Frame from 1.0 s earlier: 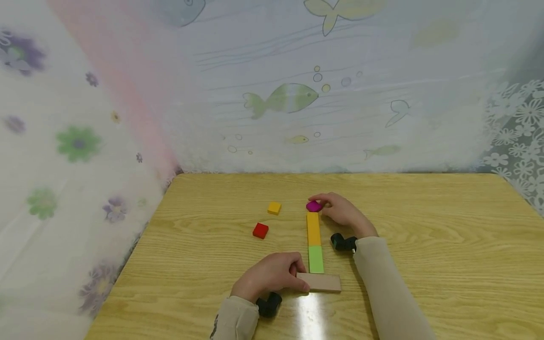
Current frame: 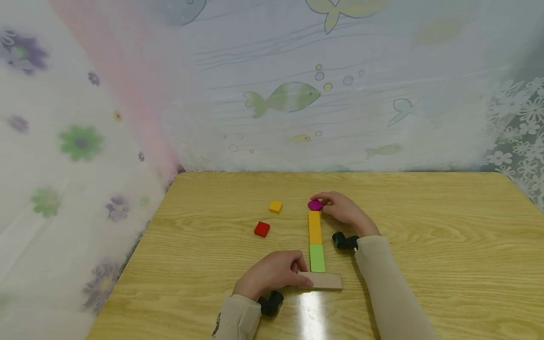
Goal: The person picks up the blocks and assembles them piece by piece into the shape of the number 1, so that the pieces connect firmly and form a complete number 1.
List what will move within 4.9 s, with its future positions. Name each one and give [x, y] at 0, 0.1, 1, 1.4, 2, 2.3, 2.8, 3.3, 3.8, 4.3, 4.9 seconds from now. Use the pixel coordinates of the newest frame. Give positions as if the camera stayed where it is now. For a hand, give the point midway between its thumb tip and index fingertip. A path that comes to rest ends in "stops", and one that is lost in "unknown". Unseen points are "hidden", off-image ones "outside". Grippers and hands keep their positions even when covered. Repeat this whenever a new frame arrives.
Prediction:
left hand: [306, 277] [306, 277] [306, 275] [307, 275] [307, 271] [304, 263] [293, 247] [282, 231] [273, 222] [263, 220] [263, 224]

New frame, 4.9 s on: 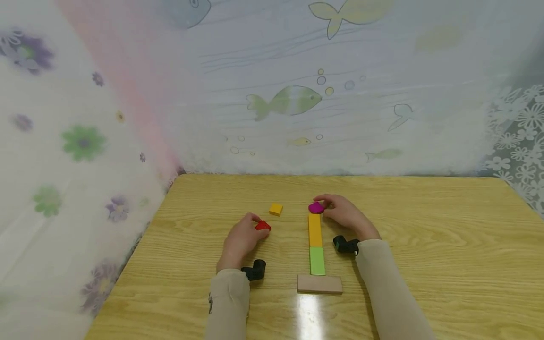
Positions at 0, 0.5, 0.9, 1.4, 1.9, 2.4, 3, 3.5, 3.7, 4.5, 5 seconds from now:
red square block: [264, 227] [269, 229] [275, 230] [282, 229] [286, 226] [295, 221] [295, 215] [297, 212] [297, 212] [302, 210] [304, 210]
left hand: [263, 226] [270, 230] [276, 230] [282, 230] [285, 227] [292, 222] [292, 216] [292, 212] [292, 211] [297, 210] [299, 211]

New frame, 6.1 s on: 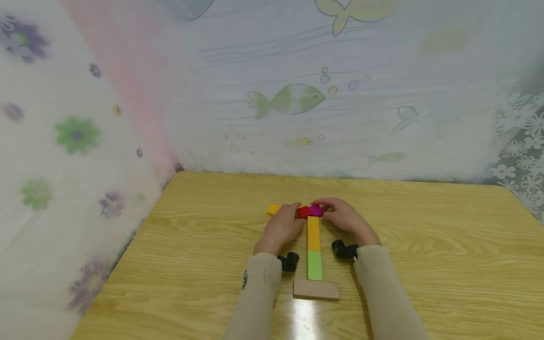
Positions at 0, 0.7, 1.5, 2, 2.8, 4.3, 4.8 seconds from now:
yellow square block: [274, 209] [274, 209] [274, 209] [273, 208] [273, 207] [278, 217] [285, 217]
left hand: [301, 211] [303, 212] [300, 210] [286, 204] [272, 205] [277, 217] [284, 218]

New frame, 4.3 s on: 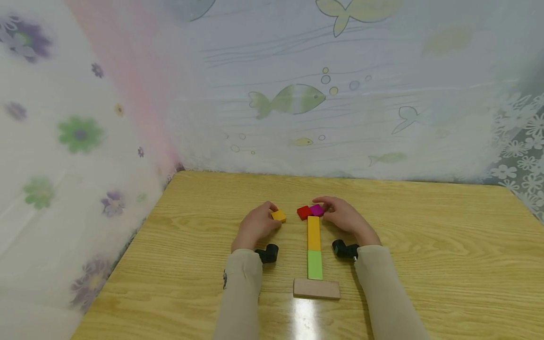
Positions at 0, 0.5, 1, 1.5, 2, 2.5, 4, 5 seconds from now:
yellow square block: [279, 216] [285, 216] [290, 217] [293, 218] [294, 218] [295, 216] [295, 215] hidden
left hand: [278, 217] [284, 217] [290, 217] stops

